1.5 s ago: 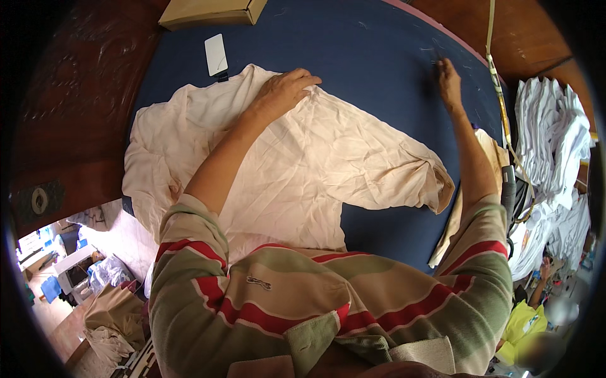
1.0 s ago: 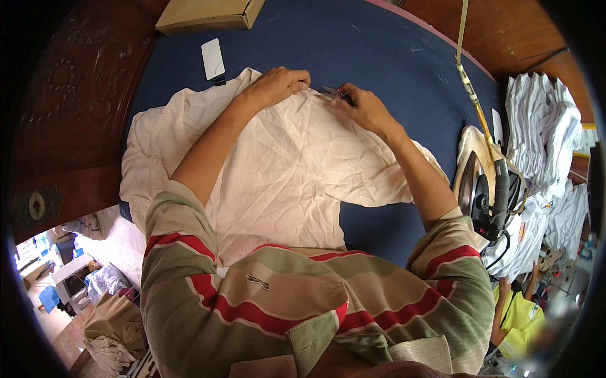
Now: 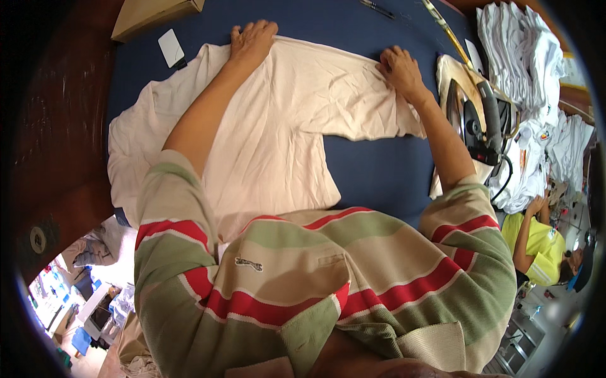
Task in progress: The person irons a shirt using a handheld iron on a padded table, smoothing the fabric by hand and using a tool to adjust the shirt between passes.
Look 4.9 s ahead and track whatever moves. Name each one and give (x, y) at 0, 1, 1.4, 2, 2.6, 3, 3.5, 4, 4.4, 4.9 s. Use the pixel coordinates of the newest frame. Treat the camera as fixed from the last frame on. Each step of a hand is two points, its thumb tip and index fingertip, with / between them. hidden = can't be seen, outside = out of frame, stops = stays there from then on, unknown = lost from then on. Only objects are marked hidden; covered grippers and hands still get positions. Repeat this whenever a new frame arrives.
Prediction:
cream long-sleeved shirt: (251, 132) (201, 156) (229, 142) (231, 134) (242, 136) (230, 131) (232, 127) (234, 133) (228, 131) (233, 136)
left hand: (272, 42)/(275, 34) (312, 169)/(312, 156) (320, 144)/(313, 124) (304, 161)/(307, 151) (261, 53)/(268, 47) (319, 87)/(327, 78) (303, 166)/(316, 152) (311, 131)/(316, 124) (312, 112)/(312, 99) (285, 66)/(289, 54)
right hand: (377, 71)/(380, 60) (394, 115)/(386, 103) (386, 121)/(383, 110) (398, 138)/(396, 133) (376, 78)/(378, 74) (354, 149)/(358, 142) (353, 149)/(356, 143) (347, 104)/(343, 101) (352, 93)/(357, 75) (347, 96)/(346, 77)

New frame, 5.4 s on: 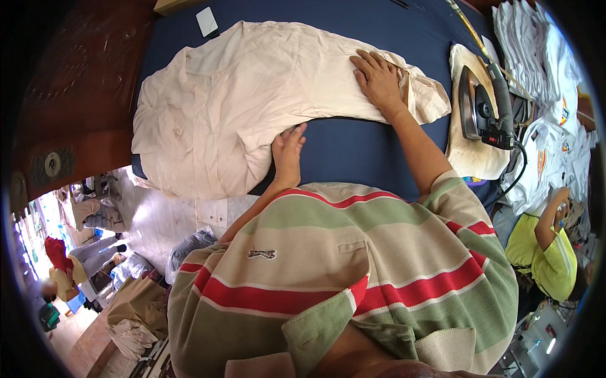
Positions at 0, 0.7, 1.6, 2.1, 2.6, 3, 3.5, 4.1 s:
cream long-sleeved shirt: (241, 99) (244, 106) (264, 100) (264, 102) (252, 93) (237, 100) (235, 107) (217, 120)
black and steel steam iron: (485, 111) (485, 111) (485, 111) (485, 111) (485, 111) (485, 106) (456, 84) (354, 73)
left hand: (296, 129)/(295, 119) (233, 174)/(236, 164) (290, 25)/(290, 20) (321, 48)/(322, 31) (342, 61)/(337, 38) (375, 99)/(377, 75) (394, 132)/(403, 105) (317, 141)/(316, 119)
right hand: (357, 72)/(354, 57) (359, 71)/(356, 56) (357, 74)/(359, 55) (362, 77)/(365, 55) (386, 89)/(389, 64) (489, 88)/(500, 79) (461, 60)/(466, 41) (344, 49)/(354, 21)

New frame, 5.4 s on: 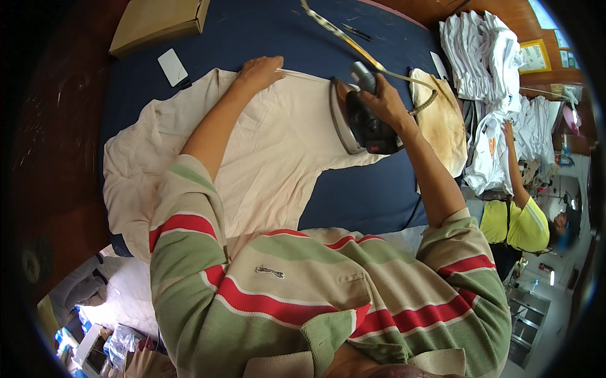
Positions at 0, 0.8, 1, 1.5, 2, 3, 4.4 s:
cream long-sleeved shirt: (246, 156) (243, 157) (244, 156) (231, 162) (230, 173) (226, 166) (228, 160)
black and steel steam iron: (363, 118) (321, 93) (321, 100) (369, 124) (333, 145) (317, 95) (360, 167)
left hand: (283, 75)/(277, 67) (257, 67)/(247, 69) (254, 65)/(247, 65) (306, 181)/(310, 171) (299, 181)/(301, 174) (304, 176)/(303, 169) (283, 76)/(280, 58)
right hand: (359, 91)/(369, 78) (311, 73)/(309, 55) (305, 75)/(308, 57) (363, 101)/(365, 82) (318, 116)/(328, 94) (299, 71)/(308, 53) (364, 163)/(362, 136)

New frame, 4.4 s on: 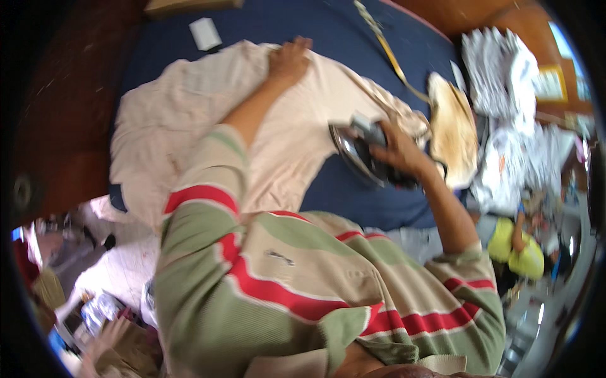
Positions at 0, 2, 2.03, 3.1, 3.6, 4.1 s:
cream long-sleeved shirt: (241, 132) (430, 256) (421, 249) (228, 101) (258, 86) (271, 49)
black and steel steam iron: (371, 156) hidden hidden (463, 162) stops

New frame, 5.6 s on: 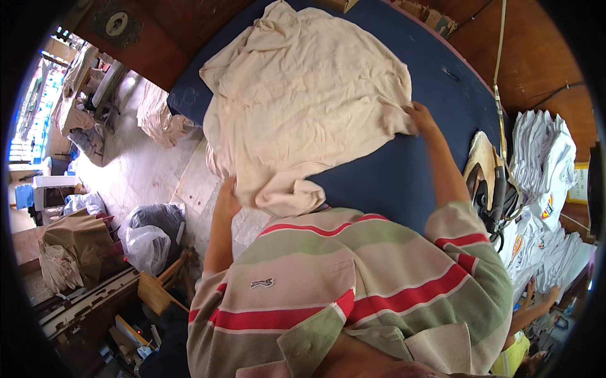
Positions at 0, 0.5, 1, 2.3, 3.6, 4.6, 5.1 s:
cream long-sleeved shirt: (303, 104) (320, 29) (368, 35) (328, 156) (324, 117) (350, 134) (352, 135)
right hand: (402, 108)/(405, 104) (547, 59)/(534, 46) (559, 139)/(552, 135) (428, 232)/(426, 221) (433, 141)/(436, 130) (452, 120)/(454, 123) (462, 121)/(466, 124)

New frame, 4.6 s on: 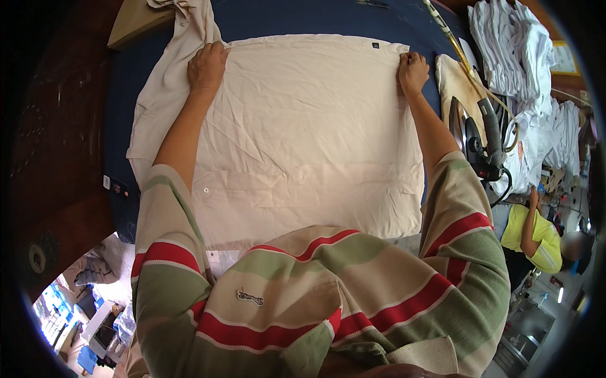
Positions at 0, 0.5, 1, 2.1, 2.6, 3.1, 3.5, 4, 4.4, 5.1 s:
cream long-sleeved shirt: (298, 142) (301, 142) (302, 135) (294, 137) (286, 147) (271, 145) (271, 150) (243, 152) (238, 152) (245, 150)
left hand: (229, 52)/(219, 51) (229, 46)/(223, 45) (228, 34)/(222, 31) (245, 36)/(230, 41) (252, 53)/(246, 38) (164, 99)/(159, 81) (197, 135)/(191, 113) (193, 191)/(179, 184) (187, 189)/(180, 186) (195, 193)/(191, 184)
right hand: (402, 55)/(406, 55) (415, 50)/(420, 49) (409, 31)/(418, 31) (397, 31)/(401, 30) (371, 49)/(375, 31) (400, 92)/(409, 71) (393, 128)/(403, 106) (214, 182)/(208, 179) (203, 183)/(197, 179) (196, 186)/(193, 181)

